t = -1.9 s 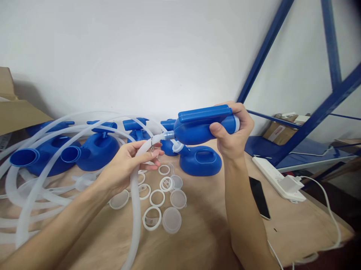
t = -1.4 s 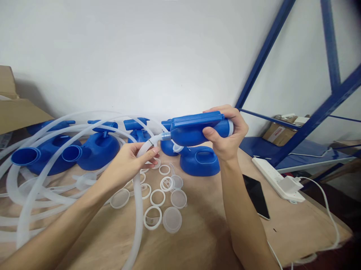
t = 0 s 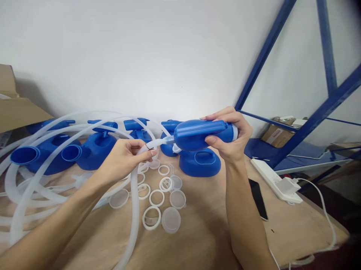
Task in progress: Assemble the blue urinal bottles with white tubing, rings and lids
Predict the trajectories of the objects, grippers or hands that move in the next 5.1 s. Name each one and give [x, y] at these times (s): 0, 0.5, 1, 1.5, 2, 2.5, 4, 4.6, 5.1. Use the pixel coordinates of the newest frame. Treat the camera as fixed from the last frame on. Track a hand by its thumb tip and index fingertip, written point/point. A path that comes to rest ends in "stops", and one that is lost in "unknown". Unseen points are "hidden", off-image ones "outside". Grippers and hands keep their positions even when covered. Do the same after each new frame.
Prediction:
blue urinal receiver cup with handle: [202, 134] [197, 150] [190, 144] [185, 143] [185, 147] [184, 134] [188, 151] [189, 129] [185, 123]
translucent white tube: [135, 202] [138, 210] [143, 212] [136, 215] [134, 215] [136, 207] [138, 214] [142, 203] [131, 203]
left hand: [159, 154]/[151, 159] [163, 177]/[157, 177] [160, 162]/[150, 168] [154, 160]/[145, 171] [157, 167]/[145, 173] [153, 151]/[151, 157] [153, 165]/[142, 169] [156, 157]/[157, 149] [147, 137]/[151, 132]
right hand: [201, 140]/[213, 125] [197, 165]/[206, 143] [194, 154]/[200, 134] [191, 131]/[194, 129] [186, 146]/[197, 134] [192, 124]/[197, 123] [191, 166]/[201, 142] [191, 127]/[203, 122] [191, 116]/[198, 119]

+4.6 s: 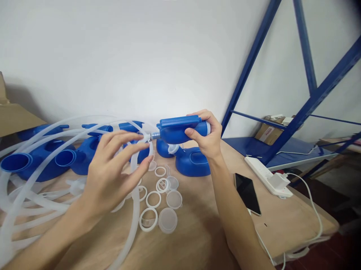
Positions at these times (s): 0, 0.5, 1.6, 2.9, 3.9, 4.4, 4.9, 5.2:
blue urinal receiver cup with handle: [180, 130] [178, 125] [172, 130] [204, 139] [225, 103] [256, 125] [233, 135] [232, 135]
translucent white tube: [136, 202] [125, 205] [124, 206] [162, 200] [121, 77] [186, 79] [195, 122] [195, 122]
blue urinal bottle: [193, 163] [193, 163] [193, 163] [197, 163] [209, 134] [230, 138] [224, 154] [223, 153]
left hand: [149, 157]/[150, 150] [140, 140]/[145, 134] [152, 145]/[152, 161] [196, 141]/[189, 144] [179, 118]/[173, 114] [194, 142]/[205, 136] [168, 153]/[165, 143] [174, 147]/[168, 138]
right hand: [181, 128]/[194, 123] [181, 118]/[189, 120] [175, 126]/[184, 123] [199, 156]/[199, 153] [223, 120]/[221, 126] [243, 131]/[243, 136] [227, 144]/[234, 144] [222, 138]/[234, 134]

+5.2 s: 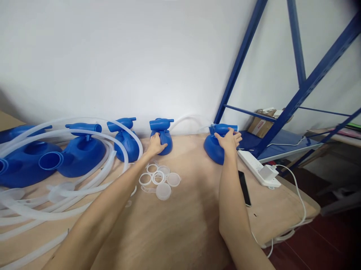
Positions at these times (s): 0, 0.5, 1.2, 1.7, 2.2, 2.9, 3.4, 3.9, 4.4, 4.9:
blue urinal bottle: [162, 143] [180, 160] [176, 167] [176, 172] [176, 172] [181, 164] [180, 165] [177, 161] [186, 155] [187, 158]
blue urinal receiver cup with handle: [160, 124] [179, 139] [176, 145] [175, 147] [178, 148] [186, 145] [185, 148] [185, 146] [198, 139] [200, 139]
white plastic ring: hidden hidden [158, 145] [162, 146] [169, 150] [178, 149] [177, 154] [179, 152] [198, 143] [205, 145]
white plastic ring: [145, 178] [145, 178] [145, 178] [145, 178] [145, 178] [142, 179] [142, 164] [159, 131] [165, 137] [170, 147]
left hand: [168, 144]/[161, 135] [172, 162]/[172, 160] [161, 152]/[160, 144] [165, 153]/[165, 138] [168, 158]/[168, 143] [138, 187]/[142, 182] [140, 176]/[143, 168] [164, 133]/[163, 129] [168, 134]/[167, 137] [175, 151]/[175, 148]
right hand: [215, 133]/[227, 129] [181, 141]/[180, 130] [178, 156]/[178, 137] [176, 157]/[172, 140] [183, 159]/[174, 142] [192, 155]/[191, 132] [185, 159]/[192, 130] [189, 136]/[184, 136] [199, 128]/[195, 127] [197, 129]/[191, 128]

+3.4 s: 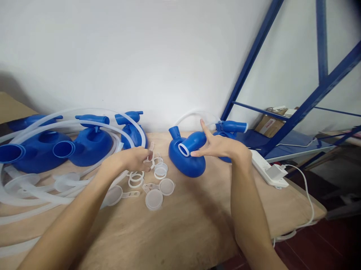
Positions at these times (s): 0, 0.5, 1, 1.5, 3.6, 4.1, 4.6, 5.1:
blue urinal bottle: [187, 159] [184, 155] [193, 150] [194, 153] [185, 162] [180, 163] stops
blue urinal receiver cup with handle: [193, 143] [192, 142] [205, 135] [207, 135] [206, 147] [202, 155] [190, 143] [170, 126]
white plastic ring: [184, 149] [186, 147] [204, 139] [211, 141] [214, 160] [208, 170] [179, 148] [150, 123]
white plastic ring: [150, 157] [166, 125] [172, 131] [178, 141] [163, 145] [159, 145] stops
translucent white lid with strap: [154, 200] [154, 200] [154, 200] [154, 200] [154, 200] [154, 200] [159, 201] [147, 125]
left hand: [147, 169]/[149, 161] [170, 128]/[169, 123] [175, 129]/[174, 132] [181, 146]/[181, 143] [173, 170]/[172, 144] [161, 178]/[165, 161] [152, 208]/[160, 195] [152, 132]/[150, 124]
right hand: [192, 154]/[200, 126] [197, 131]/[191, 131] [207, 124]/[202, 123] [205, 125]/[198, 123] [203, 134]/[193, 131] [197, 135]/[195, 137] [200, 126]/[199, 127] [189, 113]/[184, 119]

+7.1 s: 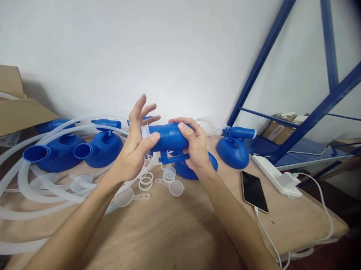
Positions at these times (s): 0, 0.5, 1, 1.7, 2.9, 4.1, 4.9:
blue urinal receiver cup with handle: [168, 138] [170, 138] [183, 127] stops
translucent white lid with strap: [146, 138] [146, 139] [162, 122] [166, 118] [170, 115] [168, 118] [165, 120]
left hand: [158, 136]/[154, 104] [145, 121]/[151, 115] [164, 143]/[166, 147] [167, 143]/[168, 138] [159, 142]/[165, 139] [170, 147]/[173, 140] [173, 142]/[168, 140]
right hand: [179, 124]/[172, 124] [177, 128]/[174, 126] [194, 120]/[191, 116] [201, 123]/[197, 117] [204, 120]/[198, 117] [203, 120]/[197, 118] [200, 124]/[196, 119]

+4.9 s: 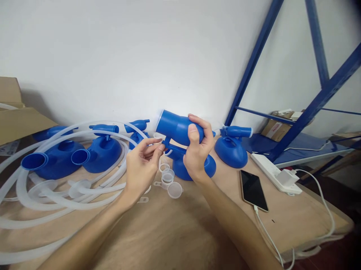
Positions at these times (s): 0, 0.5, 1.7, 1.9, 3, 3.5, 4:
blue urinal receiver cup with handle: [178, 128] [179, 125] [171, 132] [170, 133] [178, 131] [179, 132] hidden
left hand: [167, 143]/[163, 141] [165, 141]/[164, 142] [169, 151]/[172, 141] [168, 152]/[170, 143] [174, 153]/[174, 143] [169, 149]/[170, 144] [173, 152]/[169, 144]
right hand: [192, 125]/[188, 120] [198, 117]/[193, 116] unknown

